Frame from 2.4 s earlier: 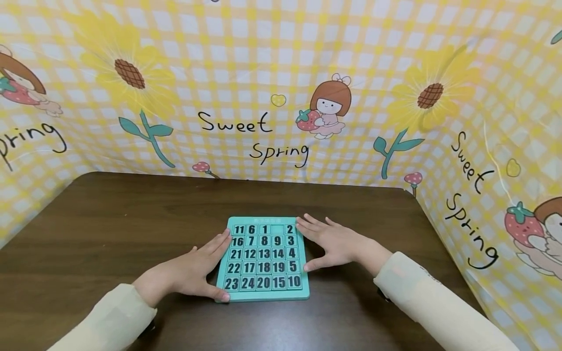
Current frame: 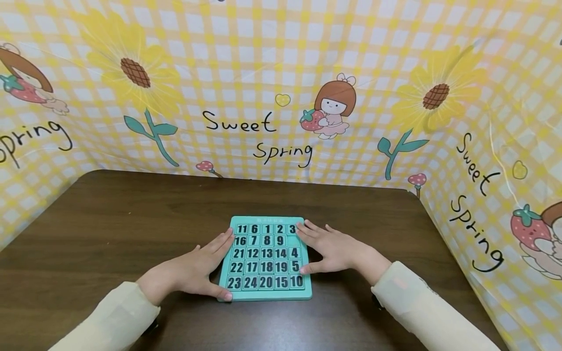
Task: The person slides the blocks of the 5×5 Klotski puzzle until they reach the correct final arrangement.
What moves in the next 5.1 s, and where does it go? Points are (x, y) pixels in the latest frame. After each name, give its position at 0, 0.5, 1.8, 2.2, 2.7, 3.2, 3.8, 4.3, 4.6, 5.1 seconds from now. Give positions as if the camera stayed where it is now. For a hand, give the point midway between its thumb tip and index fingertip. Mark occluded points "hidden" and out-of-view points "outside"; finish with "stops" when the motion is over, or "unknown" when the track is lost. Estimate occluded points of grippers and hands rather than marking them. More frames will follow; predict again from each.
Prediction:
teal number 4 tile: (294, 253) (294, 253) (293, 240) stops
teal number 5 tile: (295, 267) (295, 267) (295, 267) (295, 267) (296, 266) (294, 254) stops
teal number 10 tile: (297, 282) (297, 282) (297, 282) (297, 282) (297, 282) (297, 282) (297, 282) (297, 278) (296, 267) (296, 266)

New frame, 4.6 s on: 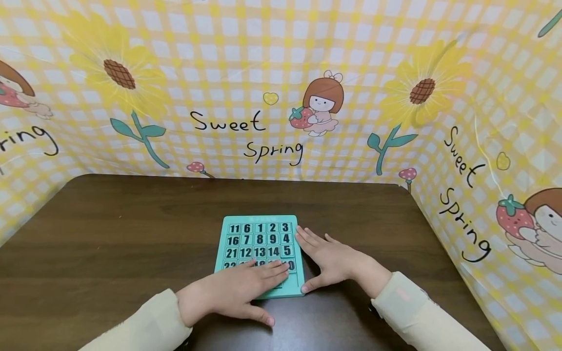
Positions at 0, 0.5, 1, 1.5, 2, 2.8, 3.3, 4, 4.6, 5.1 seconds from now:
teal number 15 tile: (275, 281) (275, 281) (276, 280) (290, 279) stops
teal number 20 tile: hidden hidden hidden hidden (260, 281) (271, 281) stops
teal number 24 tile: hidden hidden hidden hidden hidden hidden hidden (245, 284) (259, 284) (258, 283)
left hand: (274, 294) (265, 294) (258, 308) (272, 308) (246, 308) (253, 309) (251, 304) (234, 306) (247, 306) (226, 304)

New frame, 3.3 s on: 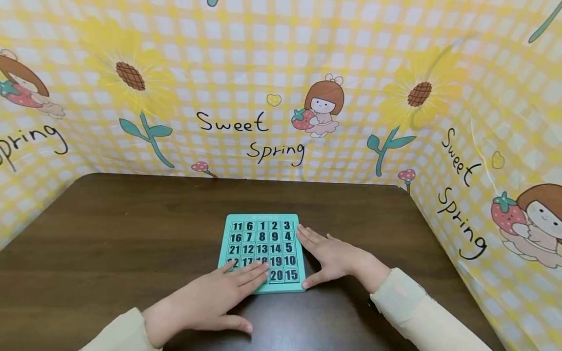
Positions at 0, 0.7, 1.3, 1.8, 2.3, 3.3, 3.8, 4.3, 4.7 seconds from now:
teal number 24 tile: hidden (248, 278) (262, 277) stops
teal number 23 tile: hidden hidden hidden hidden (235, 278) (246, 277) stops
teal number 22 tile: (233, 263) (233, 263) (233, 263) (233, 263) (233, 263) (233, 263) (231, 276) stops
left hand: (254, 297) (237, 299) (249, 299) (229, 297) (221, 298) (224, 281) (221, 295) (222, 286) (227, 271)

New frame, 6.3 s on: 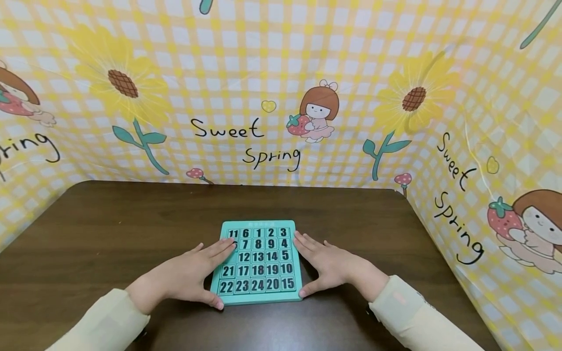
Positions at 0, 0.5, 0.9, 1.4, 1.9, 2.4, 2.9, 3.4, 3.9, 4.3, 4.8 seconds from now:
teal number 16 tile: (232, 246) (230, 255) (230, 258) (230, 258) (230, 258) (230, 258) (230, 258) (230, 258) (230, 258) hidden hidden
teal number 6 tile: (245, 233) (245, 233) (245, 233) (245, 233) (245, 233) (245, 233) (245, 233) (242, 234) (232, 233) stops
left hand: (223, 272) (222, 277) (221, 282) (227, 254) (228, 257) unknown

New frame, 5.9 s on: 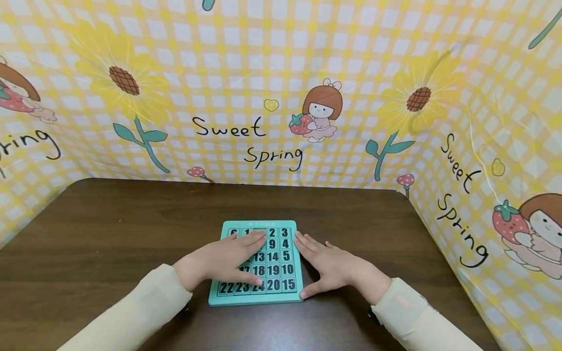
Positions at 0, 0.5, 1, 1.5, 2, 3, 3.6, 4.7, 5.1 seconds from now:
teal number 2 tile: (272, 232) (272, 232) (260, 231) stops
teal number 3 tile: (284, 232) (284, 232) (284, 232) (284, 232) (284, 232) (272, 232) stops
teal number 4 tile: (285, 244) (285, 244) (285, 244) (285, 244) (285, 244) (285, 244) (285, 236) stops
left hand: (257, 257) (267, 255) (256, 255) (275, 252) (279, 255) (269, 266) (276, 262) (277, 283) (276, 276)

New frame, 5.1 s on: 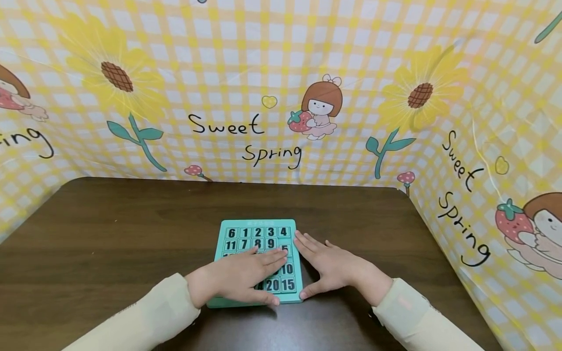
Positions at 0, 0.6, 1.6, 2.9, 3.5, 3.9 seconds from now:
teal number 10 tile: (287, 269) (287, 269) (286, 257) stops
teal number 15 tile: (288, 285) (288, 285) (288, 285) (286, 271) stops
left hand: (275, 276) (274, 274) (275, 282) (273, 298) (256, 312) (260, 315)

